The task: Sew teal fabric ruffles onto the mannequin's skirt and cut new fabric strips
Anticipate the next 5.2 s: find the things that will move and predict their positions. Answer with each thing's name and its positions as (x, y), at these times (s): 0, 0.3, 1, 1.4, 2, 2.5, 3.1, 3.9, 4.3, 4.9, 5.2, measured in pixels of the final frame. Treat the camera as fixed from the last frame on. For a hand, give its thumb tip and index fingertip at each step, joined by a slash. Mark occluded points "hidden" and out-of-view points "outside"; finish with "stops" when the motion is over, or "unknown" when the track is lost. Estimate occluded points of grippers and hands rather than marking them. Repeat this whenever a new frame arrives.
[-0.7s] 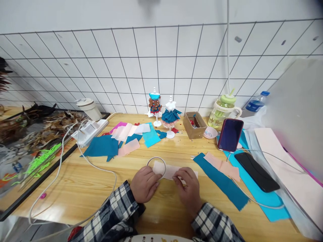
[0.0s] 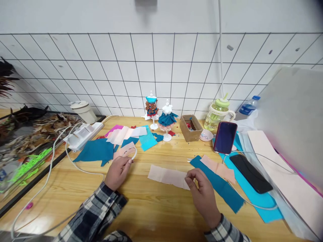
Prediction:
thin white tape roll: (128, 155) (133, 161) (128, 163) stops
left hand: (133, 161)/(134, 163) (141, 166)/(145, 156) (162, 179)/(161, 182) (158, 179)/(161, 173) (151, 174)/(153, 172) (151, 173)/(153, 172) (153, 176)/(153, 172) (152, 175)/(152, 171) (152, 175)/(152, 171) (152, 172)/(152, 170) (160, 176)/(163, 174)
right hand: (189, 176)/(189, 181) (182, 182)/(183, 186) (169, 188)/(167, 176) (171, 182)/(170, 185) (159, 177)/(159, 181) (160, 177)/(160, 181) (160, 177)/(161, 180) (168, 178)/(164, 175) stops

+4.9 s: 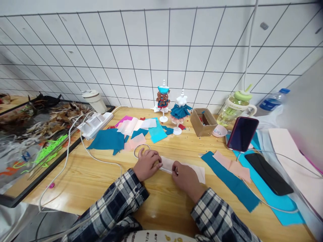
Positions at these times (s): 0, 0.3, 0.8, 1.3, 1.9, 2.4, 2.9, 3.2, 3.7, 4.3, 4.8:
thin white tape roll: (142, 151) (142, 151) (142, 151) (142, 151) (151, 160) (179, 165) (180, 166) (178, 164) (178, 165) (176, 165) (170, 165)
left hand: (162, 164)/(162, 163) (170, 169)/(173, 167) (169, 170)/(172, 166) (169, 170)/(172, 165) (151, 170)/(150, 164) (165, 168)/(166, 169) (173, 176)/(178, 173) (173, 176)/(181, 173) (174, 177)/(182, 171) (174, 176)/(180, 172) (166, 177)/(173, 175)
right hand: (175, 172)/(174, 171) (175, 172)/(174, 169) (179, 172)/(177, 169) (184, 179)/(177, 175) (186, 177)/(180, 172) (181, 177)/(183, 159) (178, 174)/(179, 162) (179, 174)/(181, 167) (179, 174)/(183, 166) (182, 174)/(186, 164) (192, 173)/(190, 175)

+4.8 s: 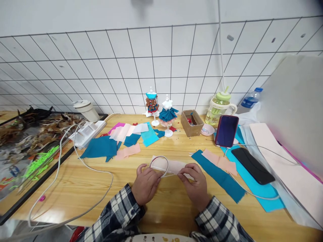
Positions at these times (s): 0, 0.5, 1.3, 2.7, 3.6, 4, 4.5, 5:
thin white tape roll: (159, 166) (153, 164) (130, 151) stops
left hand: (157, 178)/(164, 176) (152, 171)/(155, 172) (162, 175)/(164, 166) (171, 179)/(174, 176) (167, 170)/(168, 169) (167, 170)/(167, 169) (167, 170)/(171, 169) (171, 180)/(176, 174)
right hand: (180, 172)/(179, 174) (178, 184)/(175, 187) (179, 172)/(181, 176) (178, 176)/(176, 178) (177, 171)/(178, 175) stops

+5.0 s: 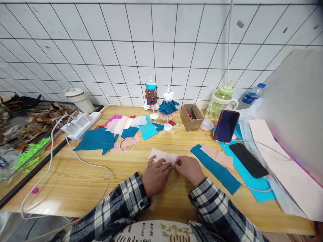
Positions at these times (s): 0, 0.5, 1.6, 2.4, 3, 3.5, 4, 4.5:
left hand: (169, 173)/(174, 167) (169, 173)/(174, 167) (168, 171)/(173, 168) (167, 171)/(173, 168) (168, 170)/(173, 167) (167, 170)/(172, 167) (147, 156)/(146, 153) (133, 149)/(134, 147)
right hand: (177, 164)/(177, 167) (181, 165)/(181, 165) (184, 166)/(184, 162) (186, 167)/(192, 161) (195, 172)/(188, 171) (194, 172)/(186, 169) (186, 172)/(182, 165) (149, 175)/(145, 160)

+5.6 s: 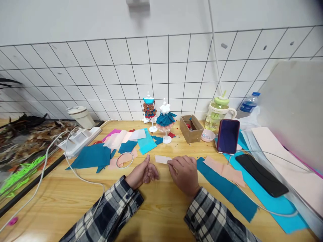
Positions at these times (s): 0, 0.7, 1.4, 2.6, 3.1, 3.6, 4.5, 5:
left hand: (150, 154)/(157, 174) (160, 166)/(160, 169) (163, 172)/(164, 170) (163, 171)/(163, 173) (163, 171)/(162, 175) (163, 172)/(162, 175) (163, 171)/(162, 174) (160, 170)/(161, 172)
right hand: (169, 164)/(168, 164) (166, 169)/(164, 164) (167, 168)/(165, 167) (165, 171)/(166, 173) (166, 171)/(165, 172) (166, 171)/(166, 173) (164, 170)/(163, 172) (163, 171)/(161, 169)

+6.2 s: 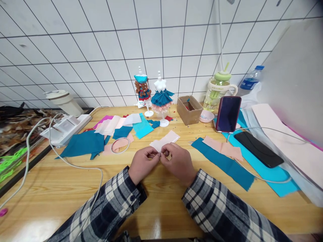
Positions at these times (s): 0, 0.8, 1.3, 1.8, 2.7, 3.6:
pale pink fabric strip: (165, 141) (153, 137) (130, 130) (137, 137) stops
white tape backing strip: hidden (164, 142) (166, 145) (187, 100) hidden (181, 125)
left hand: (161, 155)/(161, 157) (134, 140)/(135, 139) (108, 137)/(118, 122) (117, 138)/(128, 122) (119, 138)/(129, 124) (119, 141)/(129, 124)
right hand: (163, 155)/(163, 154) (172, 144)/(172, 144) (174, 142)/(175, 143) (193, 100)/(193, 101) (183, 130)/(182, 130) (185, 114)/(185, 114)

